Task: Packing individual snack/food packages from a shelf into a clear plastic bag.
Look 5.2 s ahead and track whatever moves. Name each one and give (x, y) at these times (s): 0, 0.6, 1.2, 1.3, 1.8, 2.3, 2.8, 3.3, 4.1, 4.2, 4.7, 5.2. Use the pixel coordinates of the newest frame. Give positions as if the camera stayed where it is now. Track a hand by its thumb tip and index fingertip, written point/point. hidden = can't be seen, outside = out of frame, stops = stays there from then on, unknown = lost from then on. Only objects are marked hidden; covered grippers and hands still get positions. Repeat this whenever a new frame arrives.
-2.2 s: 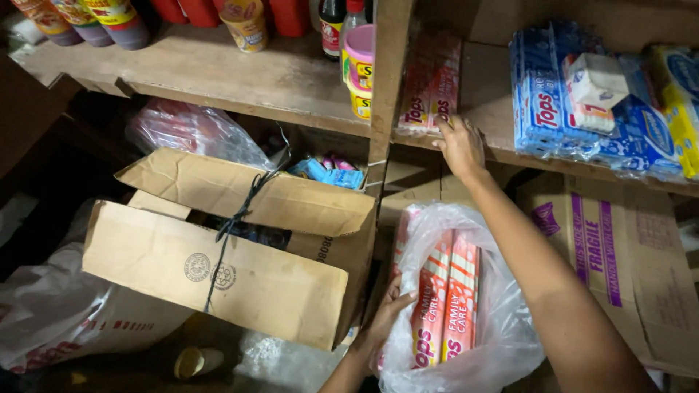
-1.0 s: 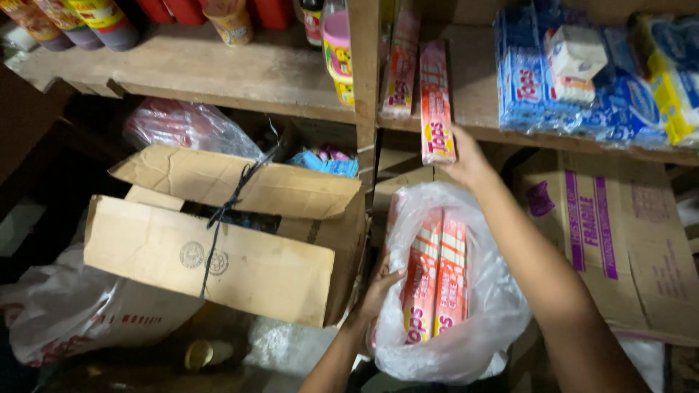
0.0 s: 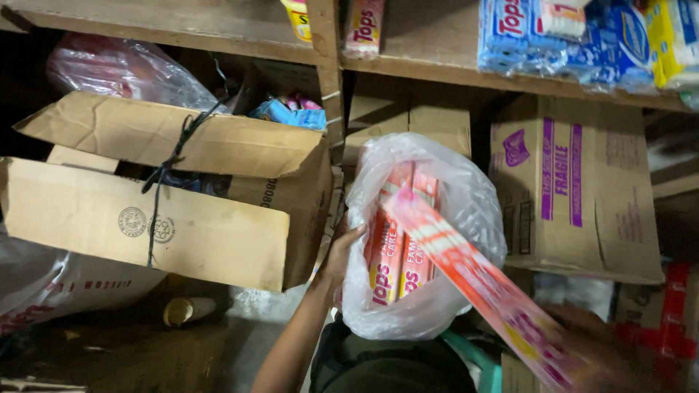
pink-orange Tops Family Care pack: (486, 289) (399, 225) (391, 228) (391, 230) (395, 259) stops
pink-orange Tops Family Care pack: (365, 26) (365, 26) (365, 26) (365, 26) (365, 26) (365, 26) (375, 5) (384, 57) (476, 251) (482, 293) (437, 281) (451, 286)
clear plastic bag of Tops packs: (421, 237) (418, 230) (418, 230) (418, 234) (422, 250) (432, 247) (425, 231) (426, 236) (425, 260) (424, 260) (420, 262) (428, 261)
left hand: (363, 227)/(376, 212) (366, 230)/(367, 208) (364, 231)/(366, 207) (365, 233)/(368, 211) (376, 241)/(382, 220) (396, 246)/(398, 226) (394, 247)/(398, 227) (391, 246)/(395, 226) (387, 242)/(387, 222) (383, 245)/(384, 225) (372, 248)/(375, 229) (374, 249)/(376, 225)
right hand: (572, 320)/(559, 302) (408, 265)/(403, 257) (394, 289)/(402, 279) (393, 308)/(399, 299) (402, 258)/(393, 245) (382, 87)/(386, 61) (387, 80)/(382, 74) (412, 85)/(405, 84) (541, 289)/(515, 267) (556, 344)/(525, 315) (455, 320)/(437, 305) (457, 315)/(452, 297)

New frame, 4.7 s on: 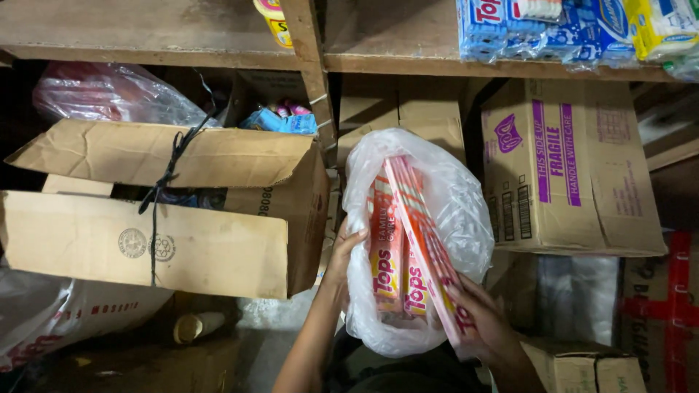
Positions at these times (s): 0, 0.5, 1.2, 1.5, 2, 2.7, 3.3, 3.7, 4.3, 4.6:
pink-orange Tops Family Care pack: (428, 251) (442, 255) (409, 228) (410, 227) (410, 227) hidden hidden hidden hidden hidden
clear plastic bag of Tops packs: (415, 240) (422, 237) (417, 227) (416, 227) (411, 226) (395, 224) (404, 233) (417, 217) (415, 212) (407, 222)
left hand: (365, 230)/(367, 211) (366, 230)/(367, 207) (363, 230)/(361, 207) (362, 228)/(359, 205) (356, 222)/(354, 200) (387, 212)/(399, 193) (454, 226)/(454, 189) (467, 290)/(468, 220) (445, 262)/(403, 197) (441, 259)/(437, 222)
right hand: (455, 293)/(436, 281) (456, 289)/(450, 272) (416, 277)/(425, 246) (444, 307)/(451, 302) (466, 233)/(496, 208) (413, 230)/(391, 208) (450, 298)/(432, 225) (490, 220)/(502, 181) (497, 223)/(519, 197) (572, 217)/(587, 215)

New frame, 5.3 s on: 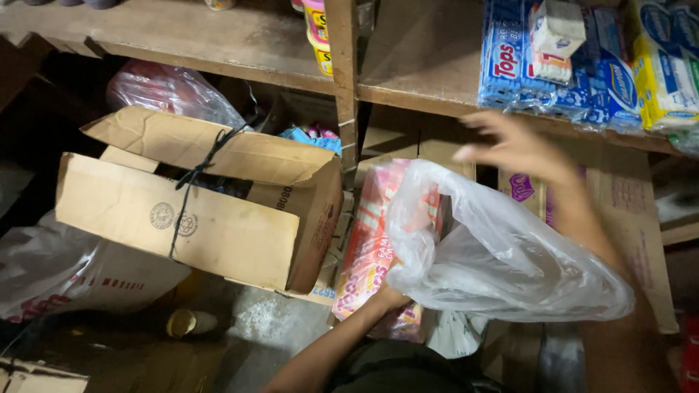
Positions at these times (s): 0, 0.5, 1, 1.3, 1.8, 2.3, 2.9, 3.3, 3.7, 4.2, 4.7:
clear plastic bag of Tops packs: (413, 247) (403, 245) (414, 246) (408, 244) (413, 248) (404, 246) (393, 247) (398, 247) (394, 249) (400, 249) (399, 244)
left hand: (429, 281)/(427, 249) (427, 269)/(424, 237) (434, 274)/(424, 227) (433, 271)/(424, 231) (406, 272)/(411, 250) (409, 275)/(417, 247) (412, 273)/(417, 236) (426, 266)/(431, 220) (421, 252)/(421, 219) (411, 261)/(420, 246) (419, 252)/(418, 238)
right hand: (466, 160)/(466, 124) (482, 180)/(479, 174) (536, 246)/(547, 199) (468, 224)/(449, 185) (580, 364)/(561, 349) (461, 221)/(476, 186) (431, 275)/(424, 254) (448, 265)/(437, 240) (425, 288)/(415, 254) (470, 310)/(469, 265) (605, 229)/(616, 226)

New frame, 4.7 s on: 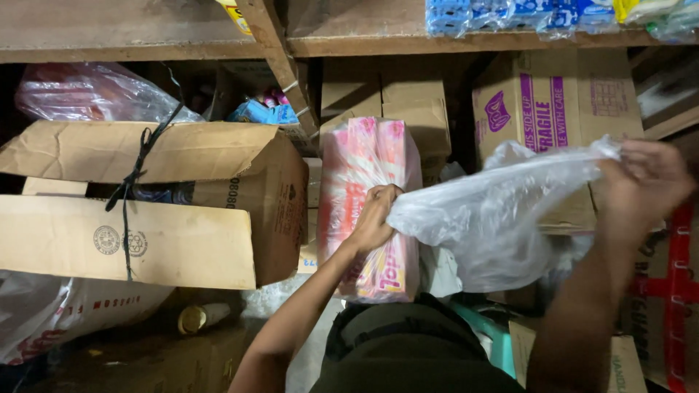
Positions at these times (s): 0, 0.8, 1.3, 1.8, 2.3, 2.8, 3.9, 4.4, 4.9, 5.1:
clear plastic bag of Tops packs: (382, 212) (378, 209) (375, 207) (374, 209) (374, 207) (371, 209) (368, 215) (362, 207) (360, 218) (364, 215)
left hand: (406, 216)/(402, 200) (407, 214)/(404, 202) (412, 204)/(408, 192) (402, 210)/(404, 198) (400, 214)/(406, 193) (396, 210)/(404, 195) (391, 212)/(396, 203) (403, 211)/(401, 205) (404, 216)/(401, 207) (411, 217)/(404, 205)
right hand: (610, 153)/(623, 147) (437, 195)/(424, 180) (424, 118)/(419, 113) (511, 185)/(513, 165) (426, 226)/(382, 171) (476, 195)/(466, 183) (507, 103)/(510, 82) (318, 194)/(313, 182) (371, 250)/(359, 247) (349, 295)/(319, 271)

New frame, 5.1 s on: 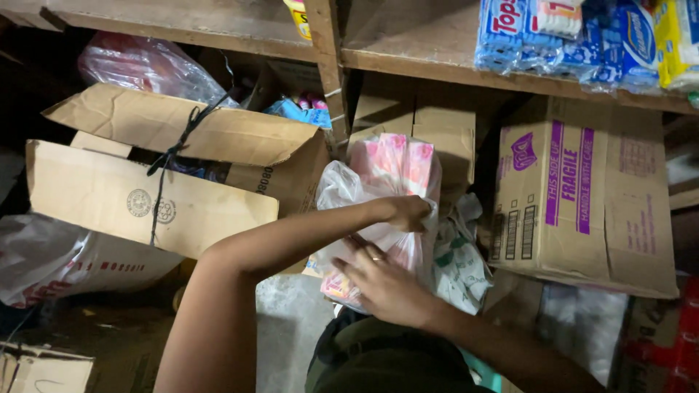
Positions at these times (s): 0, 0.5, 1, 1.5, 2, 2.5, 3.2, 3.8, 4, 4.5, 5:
left hand: (425, 233)/(419, 221) (425, 232)/(414, 220) (414, 226)/(406, 222) (398, 222)/(413, 210) (407, 226)/(415, 217) (417, 244)/(416, 225) (427, 259)/(419, 223) (427, 266)/(418, 238) (430, 269)/(420, 227) (423, 254)/(414, 223) (408, 238)/(409, 233)
right hand: (359, 294)/(334, 265) (333, 233)/(334, 207) (381, 290)/(361, 274) (445, 236)/(442, 233) (439, 154)/(445, 148) (372, 166)/(376, 152) (461, 160)/(479, 144) (412, 228)/(413, 205) (414, 223)/(413, 204) (416, 211)/(426, 195) (429, 213)/(441, 193)

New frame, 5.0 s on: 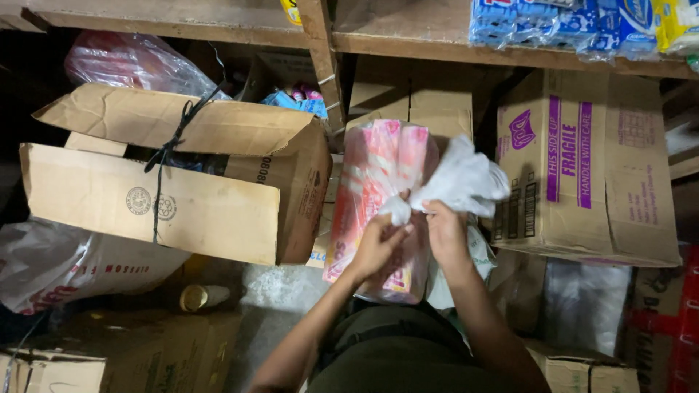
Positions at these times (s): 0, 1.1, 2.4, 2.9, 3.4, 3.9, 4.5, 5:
left hand: (407, 230)/(408, 226) (395, 210)/(393, 209) (409, 208)/(405, 201) (378, 157)/(398, 187) (363, 177)/(386, 187) (388, 223)/(386, 224) (397, 228)/(389, 236) (394, 238)/(395, 233)
right hand: (428, 204)/(438, 183) (429, 219)/(429, 215) (362, 177)/(352, 158) (364, 263)/(361, 222) (379, 244)/(368, 238) (415, 198)/(425, 183) (400, 204)/(405, 194) (397, 225)/(394, 197)

